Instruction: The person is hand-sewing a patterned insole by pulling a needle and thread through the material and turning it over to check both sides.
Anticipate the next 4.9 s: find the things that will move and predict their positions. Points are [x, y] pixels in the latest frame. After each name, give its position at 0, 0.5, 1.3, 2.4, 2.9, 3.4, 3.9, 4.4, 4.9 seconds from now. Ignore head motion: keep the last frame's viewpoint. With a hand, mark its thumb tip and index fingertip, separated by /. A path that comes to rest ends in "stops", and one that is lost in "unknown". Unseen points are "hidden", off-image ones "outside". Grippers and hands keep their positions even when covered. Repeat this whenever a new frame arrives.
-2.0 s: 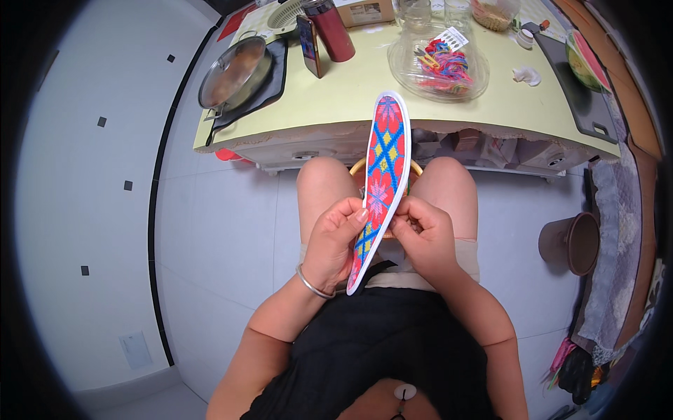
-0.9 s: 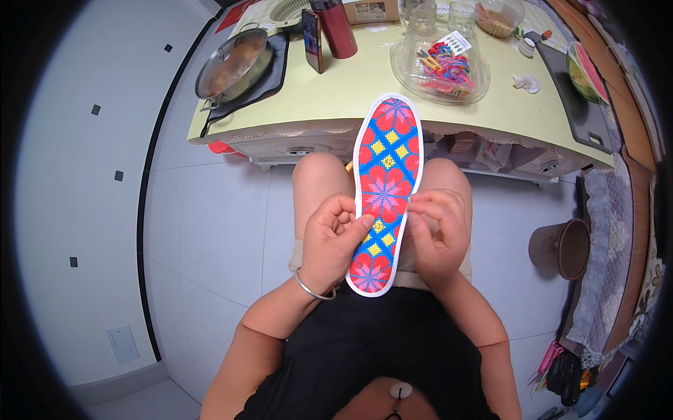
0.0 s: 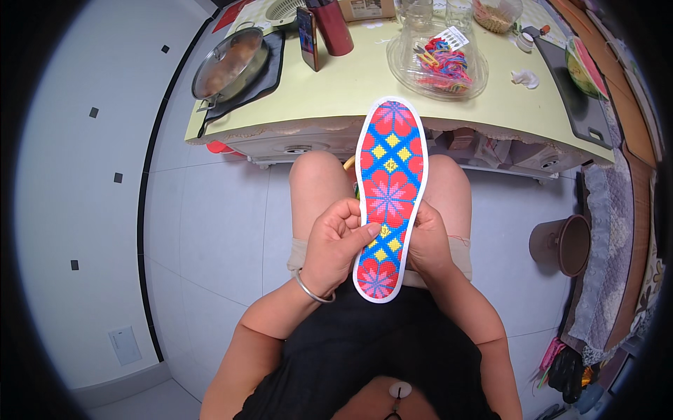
colorful patterned insole: [388, 198] [391, 199] [343, 192] [351, 194] [388, 200] [390, 200] [368, 185] [365, 180] [234, 162]
needle with red thread: hidden hidden [353, 218] [362, 218] [380, 210] [397, 202] [412, 195] [391, 224] [613, 234]
left hand: [375, 224]/[373, 214] [371, 220]/[371, 211] [317, 161]/[361, 210] [344, 205]/[364, 213] [373, 228]/[371, 212] [379, 226]/[377, 213] [367, 214]/[363, 204] [359, 204]/[355, 196] [239, 178]/[234, 171]
right hand: [385, 219]/[383, 199] [391, 218]/[387, 200] [369, 239]/[369, 222] [377, 227]/[380, 218] [389, 223]/[385, 204] [391, 221]/[387, 203] [409, 202]/[411, 191] [428, 224]/[423, 220] [612, 237]/[612, 233]

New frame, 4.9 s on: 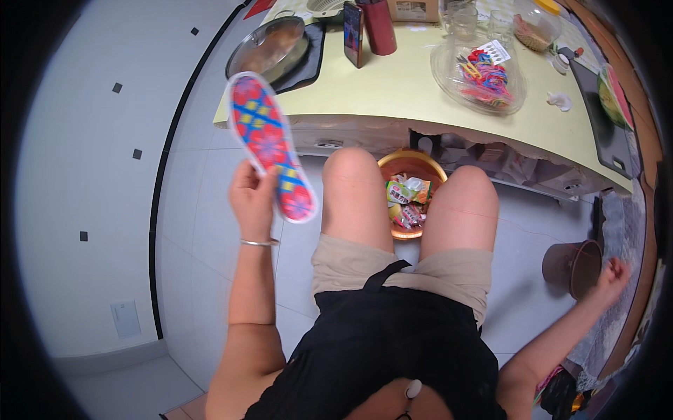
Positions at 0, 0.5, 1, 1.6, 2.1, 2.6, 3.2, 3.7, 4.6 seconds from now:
colorful patterned insole: [270, 150] [405, 189] [408, 191] [410, 193] [405, 190] [420, 224] [271, 161] [277, 169] [386, 190]
needle with red thread: [625, 265] [418, 216] [420, 221] [415, 221] [432, 206] [538, 221] [592, 230] [578, 246] [392, 215]
left hand: [274, 168]/[270, 160] [400, 219]/[394, 211] [402, 221]/[395, 214] [402, 226]/[393, 225] [396, 220]/[388, 216] [397, 225]/[398, 211] [269, 170]/[285, 160] [276, 174]/[293, 169] [373, 163]/[402, 210]
right hand: [623, 267]/[624, 264] [429, 222]/[432, 215] [428, 229]/[432, 220] [420, 234]/[425, 230] [433, 215]/[436, 212] [468, 189]/[457, 178] [606, 228]/[604, 231] [594, 244]/[592, 243] [408, 225]/[409, 219]

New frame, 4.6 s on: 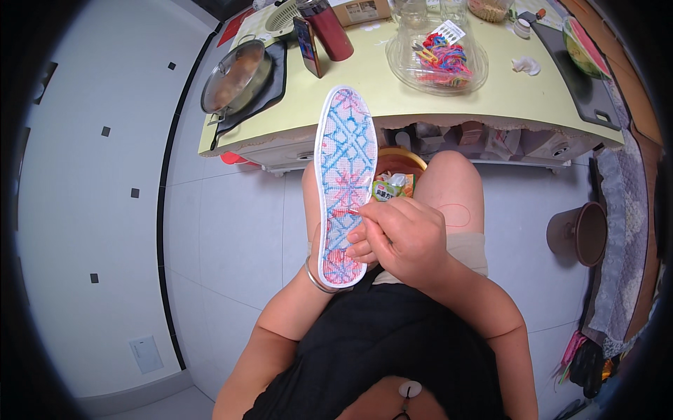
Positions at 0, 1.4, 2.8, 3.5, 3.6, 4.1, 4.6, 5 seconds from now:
colorful patterned insole: [344, 189] [370, 177] [361, 191] [367, 191] [365, 191] [369, 195] [254, 175] [244, 190]
needle with red thread: [354, 212] [406, 215] [377, 216] [372, 218] [372, 218] [397, 225] [509, 179] [582, 212]
left hand: [329, 166]/[360, 205] [365, 204]/[362, 192] [357, 218]/[351, 211] [365, 224]/[356, 226] [362, 223]/[353, 224] [353, 216]/[353, 203] [255, 194]/[273, 177] [245, 198]/[261, 183]
right hand: [373, 219]/[371, 213] [438, 213]/[443, 195] [389, 222]/[388, 214] [382, 228]/[384, 222] [382, 228]/[389, 225] [392, 209]/[385, 206] [528, 162]/[531, 162] [597, 197]/[598, 188]

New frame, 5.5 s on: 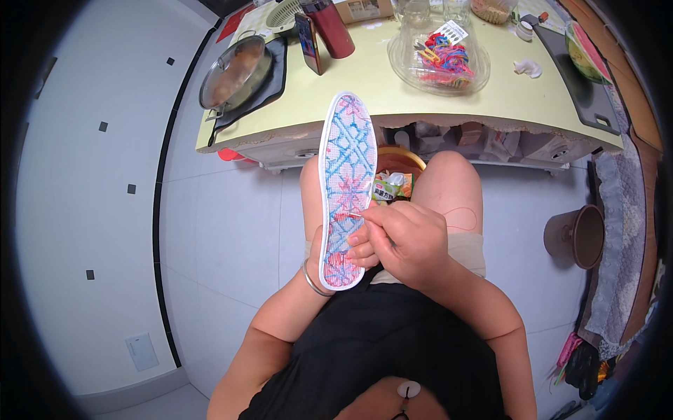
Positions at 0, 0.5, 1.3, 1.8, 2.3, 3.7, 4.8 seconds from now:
colorful patterned insole: [346, 191] [355, 189] [377, 187] [214, 180] [358, 189] [360, 189] [396, 202]
needle with red thread: [356, 214] [366, 214] [378, 216] [631, 247] [370, 219] [392, 208] [405, 209]
left hand: [342, 205]/[372, 207] [348, 209]/[364, 205] [370, 221]/[366, 204] [219, 197]/[215, 192] [352, 218]/[348, 208] [347, 218]/[346, 206] [394, 211]/[410, 208]
right hand: [373, 224]/[372, 215] [377, 220]/[376, 212] [388, 220]/[389, 212] [634, 234]/[633, 230] [390, 222]/[390, 214] [402, 206]/[410, 200] [418, 206]/[415, 205]

